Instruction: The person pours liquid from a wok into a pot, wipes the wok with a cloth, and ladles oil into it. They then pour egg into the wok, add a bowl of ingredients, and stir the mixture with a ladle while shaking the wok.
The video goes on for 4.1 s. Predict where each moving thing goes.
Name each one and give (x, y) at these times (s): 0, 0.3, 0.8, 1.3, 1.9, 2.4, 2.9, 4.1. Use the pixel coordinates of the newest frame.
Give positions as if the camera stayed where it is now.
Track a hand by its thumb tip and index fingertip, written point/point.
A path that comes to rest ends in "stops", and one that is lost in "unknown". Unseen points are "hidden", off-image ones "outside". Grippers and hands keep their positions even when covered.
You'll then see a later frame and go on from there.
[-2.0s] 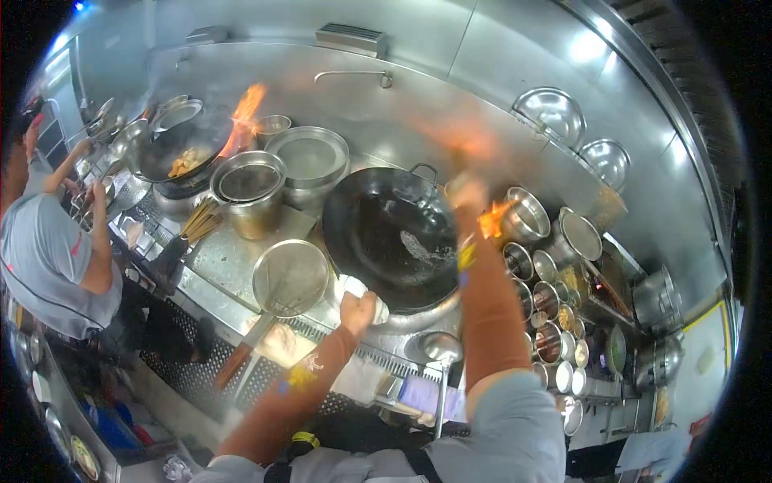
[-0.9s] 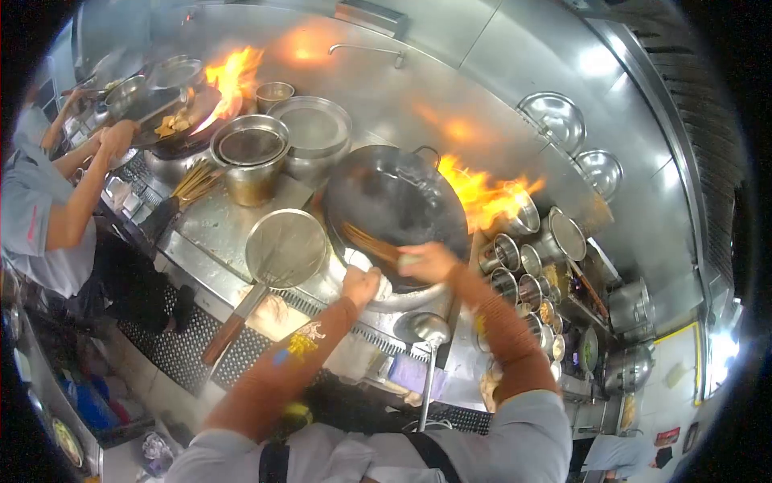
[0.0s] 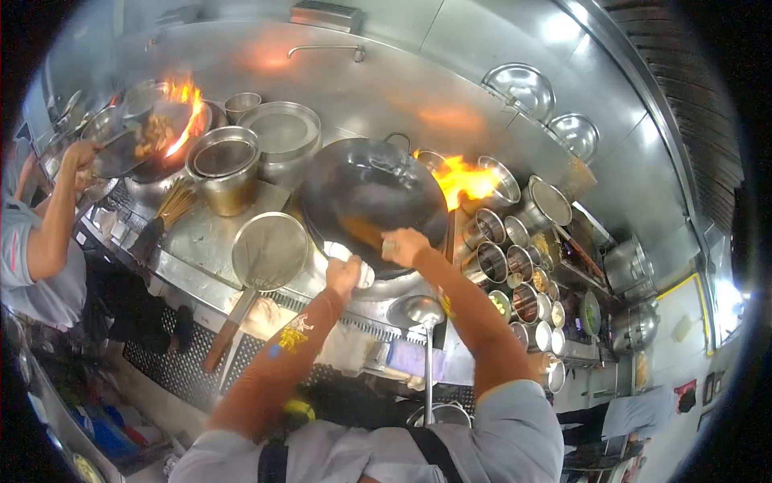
bamboo wok brush: (369, 234) (510, 202) (404, 319) (394, 327) stops
white cloth: (349, 262) (333, 268) (290, 312) (279, 320) stops
long steel ladle: (423, 313) (423, 313) (423, 313) (423, 313) (423, 313) (423, 313) (429, 316) (527, 177)
left hand: (356, 256)/(357, 267) (339, 258)/(347, 264) (296, 330)/(292, 310) (310, 335)/(308, 321) (336, 407)/(327, 391) (345, 400)/(345, 382) (351, 348)/(355, 329) (396, 327)/(395, 315)
right hand: (386, 251)/(387, 242) (493, 226)/(509, 217) (404, 344)/(413, 335) (357, 389)/(362, 388) (349, 384)/(353, 379) (368, 391)/(375, 386) (422, 423)/(430, 423) (542, 219)/(541, 218)

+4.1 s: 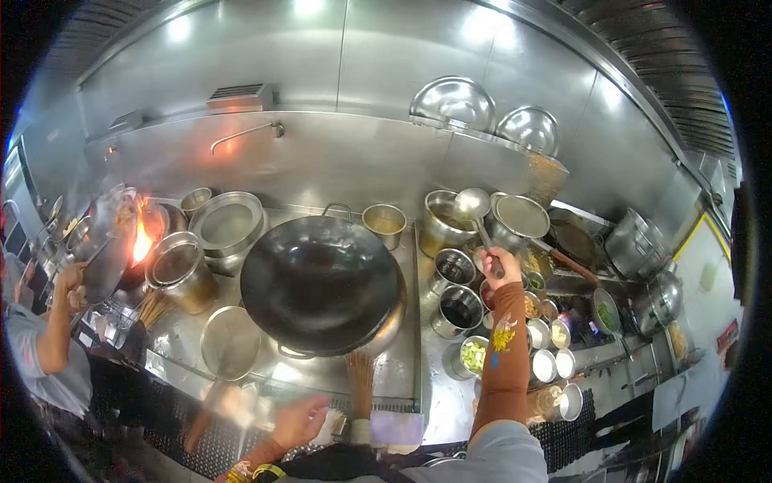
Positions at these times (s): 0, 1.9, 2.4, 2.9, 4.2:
long steel ladle: (473, 204) hidden (245, 333) (264, 346) (229, 291)
steel bowl of chopped vegetables and meat: hidden hidden hidden (154, 446) (125, 479)

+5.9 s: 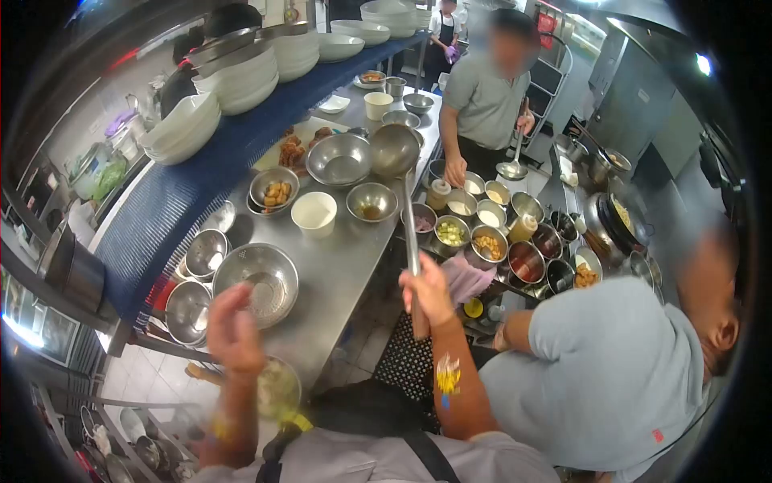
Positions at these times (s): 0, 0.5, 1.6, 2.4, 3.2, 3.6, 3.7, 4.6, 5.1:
long steel ladle: (393, 151) (386, 127) (391, 126) (394, 137) (387, 132) (344, 299) (335, 348) hidden hidden
steel bowl of chopped vegetables and meat: (270, 389) (270, 389) (270, 389) (280, 376) (378, 188) (343, 330) (335, 372) outside hidden
left hand: (251, 319)/(245, 299) (224, 405)/(221, 403) (240, 407)/(242, 408) (258, 399)/(258, 401) (361, 202)/(361, 209) (323, 327)/(323, 331) (315, 364)/(316, 368) outside unknown
right hand: (406, 275)/(407, 253) (405, 188)/(405, 177) (410, 186)/(410, 172) (428, 148)/(423, 152) (447, 180)/(440, 187) (379, 477)/(370, 439) outside unknown

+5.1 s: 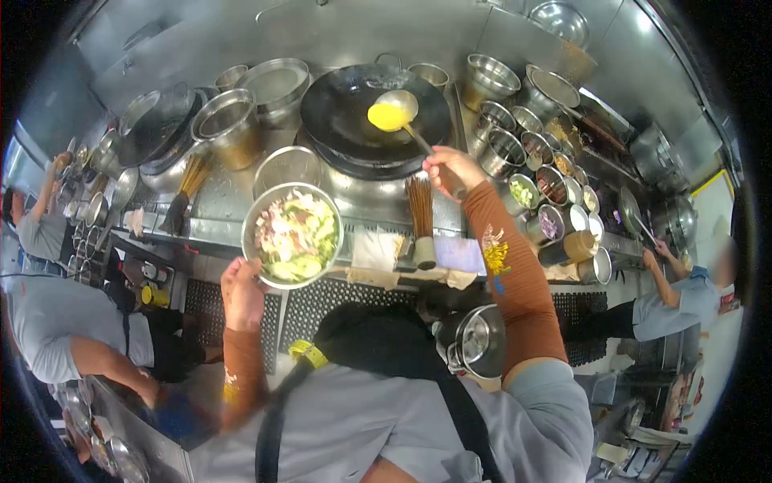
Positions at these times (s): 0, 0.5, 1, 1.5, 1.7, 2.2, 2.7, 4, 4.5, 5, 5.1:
long steel ladle: (394, 110) (380, 106) (375, 122) stops
steel bowl of chopped vegetables and meat: (292, 235) (316, 193) (467, 165) (530, 179) (524, 182) (548, 176) (558, 183) (581, 192) (575, 192) (568, 191) (563, 190)
small metal seasoning spoon: hidden hidden hidden hidden (593, 179) (615, 194) (612, 190) (607, 219) (620, 234) (602, 215) (599, 214)
left hand: (254, 260)/(253, 263) (275, 206)/(279, 201) (462, 150)/(462, 149) (534, 161)/(530, 161) (528, 162)/(523, 162) (546, 158)/(545, 159) (555, 167)/(553, 168) (574, 181)/(571, 183) (567, 182)/(563, 184) (561, 180)/(557, 182) (556, 179)/(552, 181)
right hand: (431, 159)/(433, 148) (418, 184)/(414, 158) (607, 197)/(605, 198) (578, 179)/(578, 174) (592, 182)/(594, 184) (616, 194)/(614, 205) (611, 190)/(608, 201) (620, 226)/(614, 235) (633, 239)/(624, 244) (617, 221)/(610, 231) (614, 220)/(608, 230)

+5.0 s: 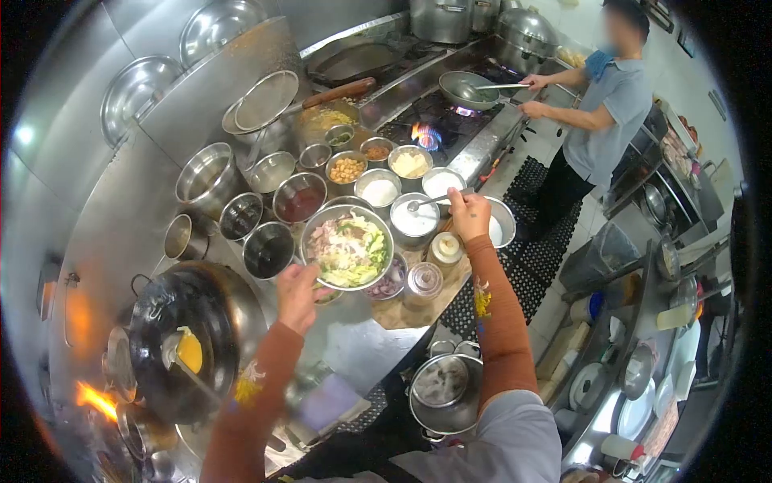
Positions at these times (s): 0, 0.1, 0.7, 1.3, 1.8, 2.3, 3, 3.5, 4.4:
long steel ladle: (174, 350) (174, 350) (174, 350) (174, 350) (168, 348) (159, 365) (157, 336) (156, 362) (154, 343)
steel bowl of chopped vegetables and meat: (347, 248) (341, 252) (345, 249) (215, 389) (171, 475) (199, 470) (197, 469) (171, 482) (261, 433)
small metal seasoning spoon: (426, 203) (423, 203) (400, 207) hidden hidden hidden hidden hidden hidden
left hand: (317, 265)/(317, 270) (311, 271)/(311, 275) (315, 271)/(316, 274) (176, 434)/(178, 436) outside outside outside outside (258, 468)/(264, 463)
right hand: (452, 190)/(454, 207) (448, 191)/(451, 205) (462, 191)/(460, 214) (441, 301)/(441, 278) (237, 433)/(213, 411) (206, 451)/(198, 426) (213, 425)/(202, 398) (222, 434)/(207, 407) (220, 415)/(204, 391)

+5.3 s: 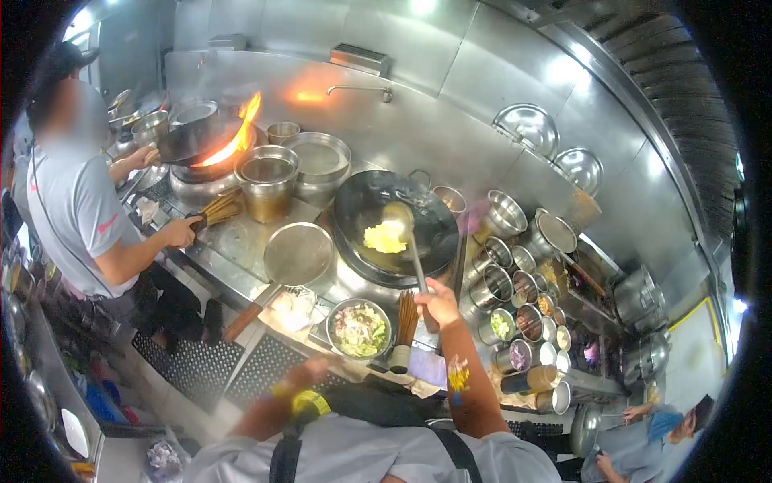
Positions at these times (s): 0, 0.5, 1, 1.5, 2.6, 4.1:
steel bowl of chopped vegetables and meat: (359, 330) (359, 330) (360, 329) (359, 329) (358, 330) (270, 249)
left hand: (337, 367)/(338, 363) (329, 361)/(327, 364) (328, 334)/(330, 336) (334, 335)/(330, 337) (337, 334)/(334, 342) (250, 269)/(262, 255)
right hand: (420, 296)/(427, 279) (411, 298)/(417, 281) (426, 309)/(428, 291) (433, 305)/(435, 288) (376, 398)/(380, 387) (400, 293)/(407, 279)

